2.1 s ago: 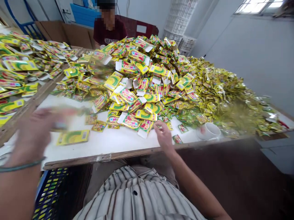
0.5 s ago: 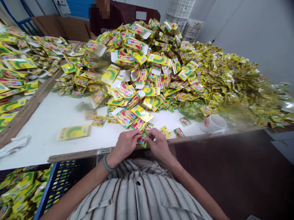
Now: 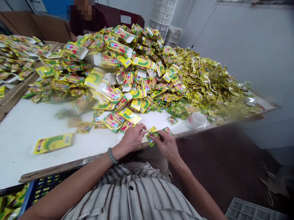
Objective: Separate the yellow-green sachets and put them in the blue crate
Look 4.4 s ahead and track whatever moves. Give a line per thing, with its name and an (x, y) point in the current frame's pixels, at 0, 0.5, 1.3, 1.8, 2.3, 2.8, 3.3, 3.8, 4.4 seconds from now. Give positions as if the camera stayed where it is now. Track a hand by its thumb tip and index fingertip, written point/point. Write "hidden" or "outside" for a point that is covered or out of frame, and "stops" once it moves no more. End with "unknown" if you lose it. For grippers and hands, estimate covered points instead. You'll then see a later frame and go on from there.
yellow printed carton: (126, 127) (126, 127) (126, 127) (131, 131) (129, 137) (124, 143) (124, 142) (119, 148) (116, 149)
bunch of green and yellow sachets: (152, 136) (160, 133) (150, 129) (146, 121) (144, 124) (136, 127) (134, 129) hidden hidden
left hand: (146, 131)/(146, 133) (153, 133)/(154, 131) (128, 114)/(131, 113) (127, 127)/(128, 126) (126, 131)/(127, 131) (133, 138)/(131, 132) (129, 137)/(128, 130) (125, 140)/(125, 136) (123, 140)/(124, 136)
right hand: (150, 136)/(152, 139) (163, 132)/(163, 130) (154, 125)/(155, 126) (147, 115)/(147, 115) (143, 121)/(144, 121) (134, 124)/(136, 125) (135, 128)/(135, 131) (130, 136)/(129, 142) (128, 138)/(124, 142)

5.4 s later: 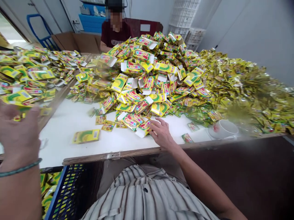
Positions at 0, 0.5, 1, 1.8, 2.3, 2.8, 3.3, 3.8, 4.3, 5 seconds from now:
yellow printed carton: (132, 122) (121, 129) (94, 140) (98, 145) (121, 147) (146, 148) (153, 145) (146, 144) (144, 143) (143, 143)
small yellow sachet: hidden hidden (105, 126) (105, 126) (134, 132) (160, 132) (166, 133) (156, 131) (152, 130) (151, 131)
small green sachet: (187, 138) (187, 138) (187, 138) (187, 138) (187, 138) (187, 138) (186, 136) (175, 132) (166, 130) (167, 130)
right hand: (152, 131)/(147, 126) (130, 137)/(123, 135) (117, 130)/(111, 124) (124, 121)/(120, 120) (138, 129)/(135, 127) (158, 134)/(158, 131) (185, 137)/(189, 138) (172, 131)/(172, 131) (164, 128)/(167, 129) (165, 130)/(165, 124)

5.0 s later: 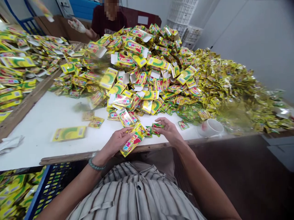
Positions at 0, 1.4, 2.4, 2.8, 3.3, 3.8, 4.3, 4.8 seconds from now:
yellow printed carton: (132, 142) (131, 147) (128, 146) (125, 148) (106, 158) hidden hidden hidden
small green sachet: (156, 129) (141, 131) hidden hidden hidden hidden hidden hidden
small yellow sachet: (96, 123) (96, 123) (96, 123) (96, 123) (96, 123) (96, 123) (101, 122) (126, 132)
left hand: (137, 133)/(135, 129) (136, 140)/(137, 131) (133, 139)/(134, 132) (130, 139)/(132, 133) (107, 143)/(107, 138) (80, 120)/(78, 115) (101, 124)/(101, 122) (127, 131)/(124, 128)
right hand: (154, 129)/(155, 122) (139, 138)/(143, 128) (134, 138)/(133, 139) (131, 141)/(131, 135) (120, 147)/(120, 137) (146, 136)/(142, 127) (149, 128)/(150, 124) (148, 127)/(149, 123)

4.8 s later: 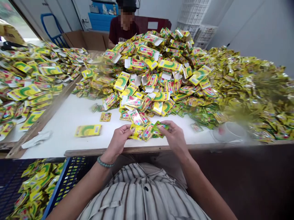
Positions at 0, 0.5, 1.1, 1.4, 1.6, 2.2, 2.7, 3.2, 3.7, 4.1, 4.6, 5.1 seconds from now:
yellow printed carton: (147, 133) (147, 131) (147, 130) (147, 129) (149, 129) (140, 128) (139, 133) (140, 139) (140, 141) (139, 142) (133, 144) hidden
small green sachet: (159, 128) (148, 133) (153, 132) (170, 128) (170, 129) (163, 128) (163, 121) (154, 129) (150, 133) hidden hidden hidden
small yellow sachet: (137, 131) (139, 136) (145, 133) (161, 127) (162, 128) (154, 130) (154, 121) (147, 129) hidden hidden hidden hidden
left hand: (138, 130)/(135, 128) (143, 133)/(142, 132) (149, 134)/(146, 130) (152, 133)/(147, 126) (149, 135)/(148, 128) (137, 127)/(135, 123) (142, 133)/(142, 130) (143, 135)/(144, 131) (142, 137)/(144, 132) (142, 137)/(144, 132) (138, 137)/(139, 135) (63, 113)/(51, 111)
right hand: (158, 127)/(160, 124) (146, 135)/(150, 132) (150, 133)/(151, 132) (163, 129)/(164, 129) (167, 128)/(167, 128) (159, 128)/(156, 124) (156, 121)/(155, 118) (150, 131)/(150, 131) (151, 129)/(152, 130) (149, 133)/(150, 134) (138, 135)/(139, 128) (152, 116)/(149, 114)

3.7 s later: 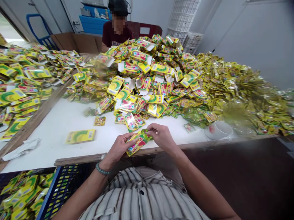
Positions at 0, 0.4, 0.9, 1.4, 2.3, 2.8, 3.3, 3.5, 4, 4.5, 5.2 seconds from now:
yellow printed carton: (137, 144) (136, 145) (130, 147) hidden hidden hidden hidden hidden hidden hidden hidden
small green sachet: (149, 137) (149, 137) (149, 137) (149, 137) (149, 137) (150, 142) (146, 139) (145, 138) (137, 135) (135, 138) (136, 134)
small yellow sachet: hidden hidden hidden hidden (154, 131) (154, 132) (156, 131) (156, 131) (154, 133) (144, 135) (143, 132)
left hand: (139, 140)/(140, 134) (139, 140)/(140, 135) (134, 140)/(136, 138) (55, 119)/(41, 116) (144, 134)/(142, 131) (148, 139)/(145, 133) (148, 135)/(142, 135) (146, 136)/(142, 135) (139, 132)/(135, 132) (141, 133)/(135, 134) (119, 125)/(112, 127)
right hand: (147, 132)/(148, 132) (146, 136)/(147, 136) (135, 138)/(136, 131) (148, 118)/(145, 117) (153, 131)/(156, 127) (156, 130)/(158, 127) (146, 138)/(147, 141) (147, 138)/(146, 141) (152, 132)/(158, 132) (140, 134)/(149, 135) (141, 132)/(143, 135)

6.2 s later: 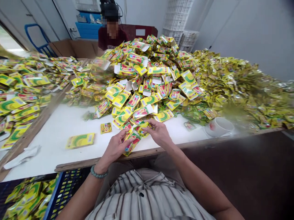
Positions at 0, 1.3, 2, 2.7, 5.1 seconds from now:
yellow printed carton: (131, 142) (134, 144) (132, 149) hidden hidden
yellow carton with green arc: (164, 116) (164, 116) (164, 116) (157, 121) hidden
left hand: (136, 138)/(133, 130) (141, 142)/(141, 134) (140, 141)/(139, 135) unknown
right hand: (143, 127)/(142, 125) (143, 135)/(145, 131) (137, 140)/(137, 134) (164, 119)/(168, 117) (224, 86)/(232, 77)

